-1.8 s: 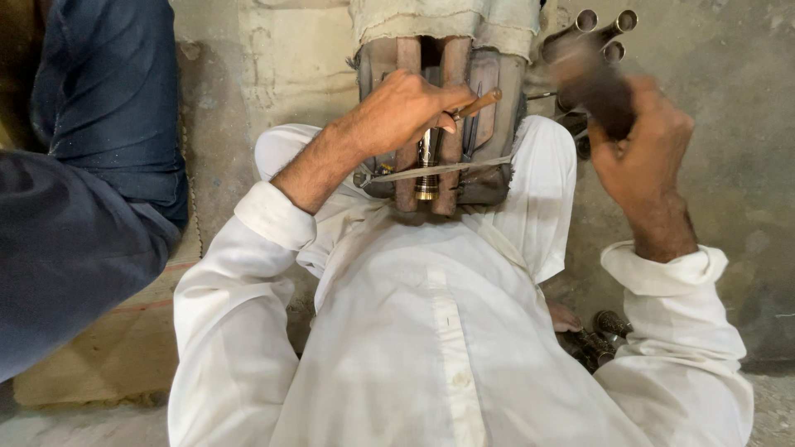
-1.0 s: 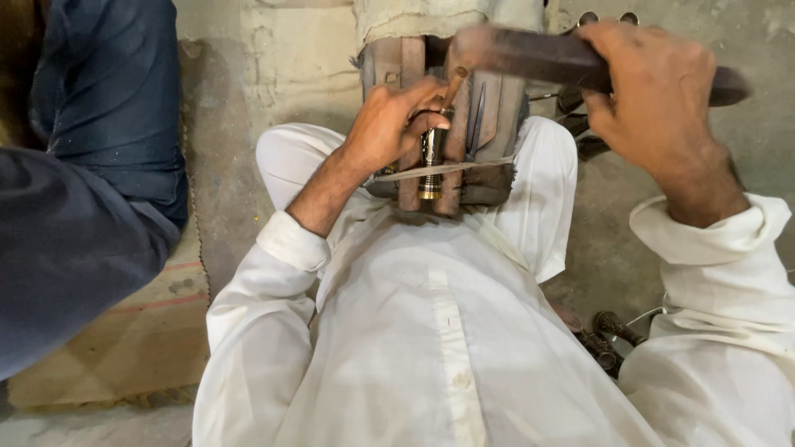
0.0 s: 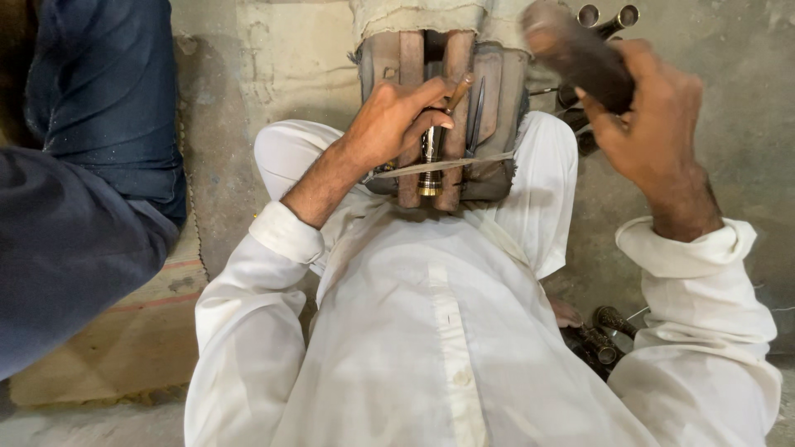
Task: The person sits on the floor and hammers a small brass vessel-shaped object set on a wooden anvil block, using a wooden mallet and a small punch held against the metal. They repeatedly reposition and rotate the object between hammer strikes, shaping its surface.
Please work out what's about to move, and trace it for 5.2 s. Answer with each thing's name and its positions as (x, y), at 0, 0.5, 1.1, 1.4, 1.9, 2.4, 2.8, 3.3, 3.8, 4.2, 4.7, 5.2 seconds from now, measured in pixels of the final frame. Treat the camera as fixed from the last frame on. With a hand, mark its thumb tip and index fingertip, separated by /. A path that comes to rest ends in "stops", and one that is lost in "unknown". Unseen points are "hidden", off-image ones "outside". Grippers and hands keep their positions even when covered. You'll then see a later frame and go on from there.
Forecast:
dark wooden mallet stick: (599, 72) (603, 131) (598, 91) (601, 59) (572, 20) (578, 31) (616, 81) (627, 83) (600, 80) (565, 20) (552, 24) (604, 36)
small wooden-handled punch: (456, 97) (475, 121) (445, 100) (435, 99) (420, 92) (440, 93) (458, 107) (451, 118) (432, 100) (420, 98) (405, 97) (442, 96)
left hand: (454, 121)/(446, 96) (460, 134)/(472, 114) (437, 123)/(445, 99) (438, 116)/(438, 89) (436, 116)/(426, 94) (445, 118)/(441, 92) (449, 123)/(455, 102) (428, 130)/(453, 105) (435, 123)/(436, 102) (431, 117)/(427, 99) (432, 113)/(421, 99) (442, 122)/(439, 99)
right hand: (588, 96)/(603, 62) (601, 142)/(605, 108) (601, 104)/(608, 72) (590, 73)/(569, 39) (551, 52)/(524, 8) (584, 60)/(570, 10) (610, 98)/(601, 56) (612, 105)/(634, 69) (593, 103)/(584, 57) (556, 43)/(535, 9) (549, 42)/(519, 16) (594, 59)/(581, 27)

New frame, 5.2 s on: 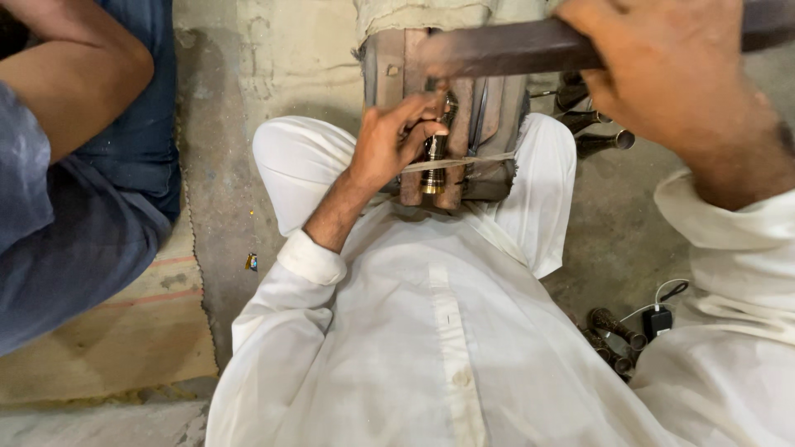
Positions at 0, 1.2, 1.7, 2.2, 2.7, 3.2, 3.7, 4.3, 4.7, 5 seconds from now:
dark wooden mallet stick: (602, 41) (587, 72) (593, 37) (606, 72) (593, 123) (580, 72) (581, 65) (597, 83) (604, 107) (603, 105)
small wooden-handled punch: (441, 97) (426, 103) (422, 97) (452, 110) (463, 116) (429, 116) (418, 114) (449, 122) (470, 114) (479, 117)
left hand: (440, 122)/(438, 100) (433, 126)/(432, 105) (436, 124)/(425, 101) (447, 136)/(444, 110) (450, 136)/(453, 113) (429, 137)/(427, 108) (430, 135)/(415, 119) (443, 138)/(442, 114) (443, 137)/(457, 114) (460, 144)/(469, 116)
right hand: (592, 64)/(580, 31) (586, 83)/(595, 48) (584, 60)/(569, 30) (601, 91)/(591, 54) (591, 142)/(593, 108) (569, 80)/(564, 55) (564, 68)/(552, 54) (591, 99)/(586, 70) (595, 122)/(600, 89) (575, 138)/(597, 118)

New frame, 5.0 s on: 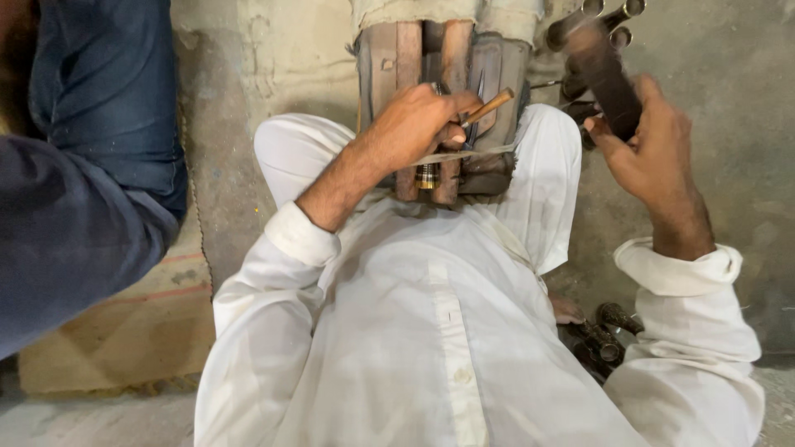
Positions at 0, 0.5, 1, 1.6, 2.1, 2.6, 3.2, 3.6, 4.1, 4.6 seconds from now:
dark wooden mallet stick: (614, 93) (569, 149) (630, 151) (551, 124) (445, 90) (506, 73) (574, 41) (536, 57) (583, 71) (596, 88)
small wooden-handled punch: (484, 109) (487, 124) (480, 129) (394, 83) (373, 109) (418, 103) (420, 112) (421, 117) (436, 121) (456, 112)
left hand: (466, 137)/(474, 109) (463, 145)/(476, 121) (460, 151)/(470, 129) (415, 116)/(409, 88) (396, 137)/(389, 113) (438, 124)/(426, 97) (437, 129)/(416, 125) (436, 128)/(414, 126) (438, 137)/(429, 121) (445, 132)/(448, 110)
right hand: (585, 128)/(608, 106) (559, 163)/(579, 141) (571, 167)/(594, 158) (519, 151)/(531, 135) (410, 110)/(446, 82) (481, 115)/(485, 84) (562, 51)/(537, 31) (534, 69)/(545, 42) (572, 80)/(574, 53) (592, 102)/(594, 78)

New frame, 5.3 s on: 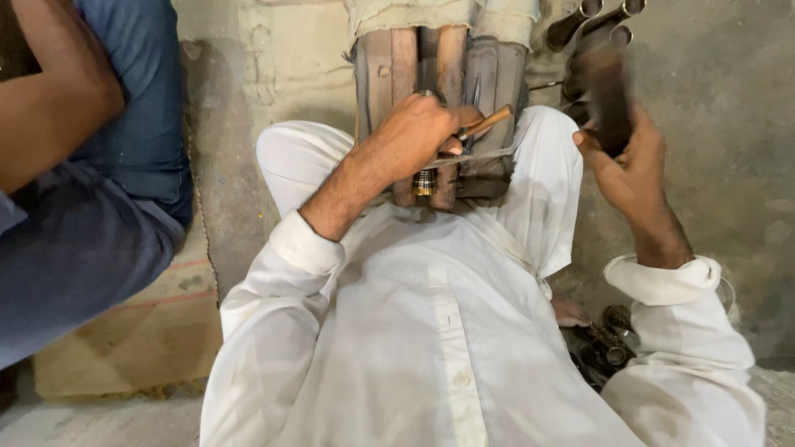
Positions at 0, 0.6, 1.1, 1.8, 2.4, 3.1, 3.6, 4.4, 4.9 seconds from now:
dark wooden mallet stick: (609, 106) (644, 100) (536, 95) (457, 71) (554, 55) (565, 55) (582, 49) (622, 81) (616, 97)
small wooden-handled punch: (483, 124) (474, 118) (398, 103) (406, 111) (419, 139) (413, 134) (425, 124) (457, 119) (489, 115)
left hand: (463, 148)/(471, 121) (460, 144)/(465, 112) (418, 130)/(409, 107) (433, 128)/(418, 107) (443, 141)/(422, 140) (432, 133)/(409, 139) (443, 131)/(423, 127) (453, 135)/(451, 110) (471, 142)/(482, 112)
right hand: (573, 142)/(591, 126) (581, 129)/(600, 122) (507, 129)/(520, 108) (444, 107)/(468, 76) (540, 55)/(537, 51) (545, 66)/(543, 47) (573, 52)/(558, 43) (606, 91)/(613, 65) (598, 125)/(618, 107)

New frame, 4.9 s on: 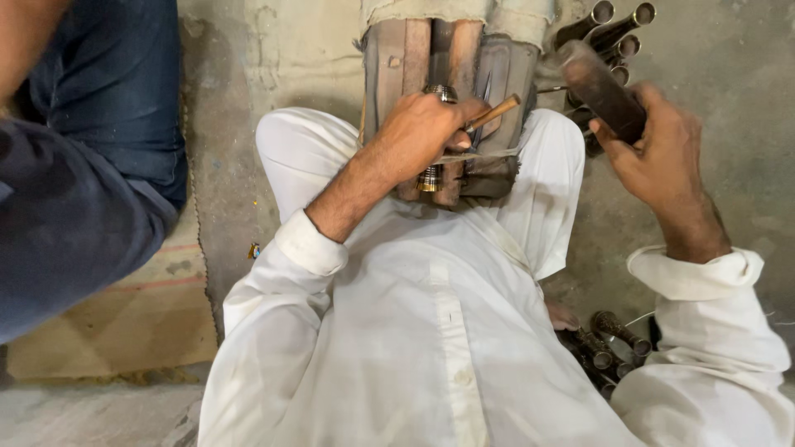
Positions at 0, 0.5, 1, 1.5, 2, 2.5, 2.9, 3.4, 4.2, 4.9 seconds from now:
dark wooden mallet stick: (615, 106) (577, 140) (560, 174) (556, 173) (550, 169) (551, 164) (556, 156) (519, 105) (624, 56) (603, 32)
small wooden-handled punch: (489, 115) (447, 77) (386, 100) (444, 96) (428, 88) (380, 95) (405, 88) (407, 99) (460, 92) (414, 97)
left hand: (470, 141)/(483, 111) (451, 117)/(450, 83) (403, 120)/(400, 98) (460, 131)/(445, 91) (439, 120)/(429, 72) (402, 100)/(388, 74) (427, 97)/(414, 73) (434, 114)/(411, 100) (460, 119)/(458, 81) (441, 115)/(421, 106)
right hand: (595, 132)/(616, 115) (561, 166)/(583, 140) (530, 152)/(533, 160) (527, 149)/(532, 160) (521, 149)/(527, 156) (518, 141)/(525, 146) (531, 147)/(519, 136) (512, 142)/(519, 115) (613, 72)/(604, 34) (582, 46)/(568, 17)

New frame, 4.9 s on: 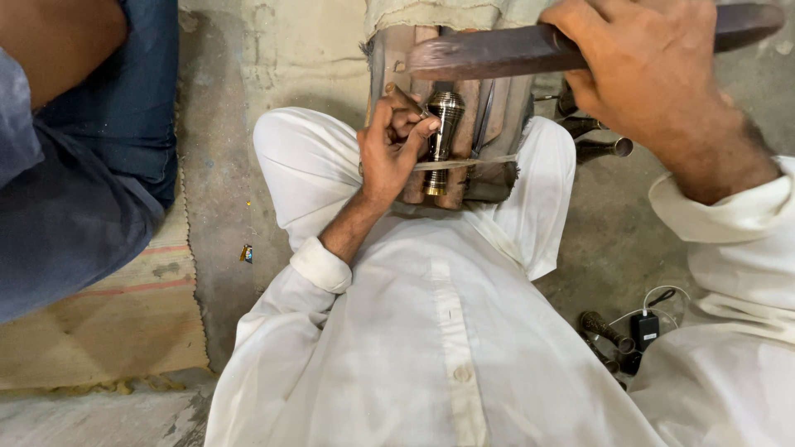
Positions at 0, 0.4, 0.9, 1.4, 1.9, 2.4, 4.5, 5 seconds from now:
dark wooden mallet stick: (590, 45) (586, 37) (619, 49) (636, 77) (603, 127) (604, 160) (510, 23) (510, 29)
small wooden-handled punch: (406, 101) (423, 101) (448, 98) (467, 109) (476, 123) (457, 114) (390, 98) (407, 102)
left hand: (433, 119)/(413, 110) (442, 124)/(425, 106) (448, 125)/(445, 91) (459, 135)/(460, 107) (457, 142)/(474, 115) (453, 135)/(464, 102) (420, 107)/(403, 90) (432, 112)/(411, 109)
right hand: (571, 58)/(558, 29) (584, 46)/(565, 26) (620, 70)/(607, 34) (606, 111)/(637, 74) (597, 147)/(605, 118) (591, 167)/(593, 140) (520, 32)/(497, 11) (542, 28)/outside

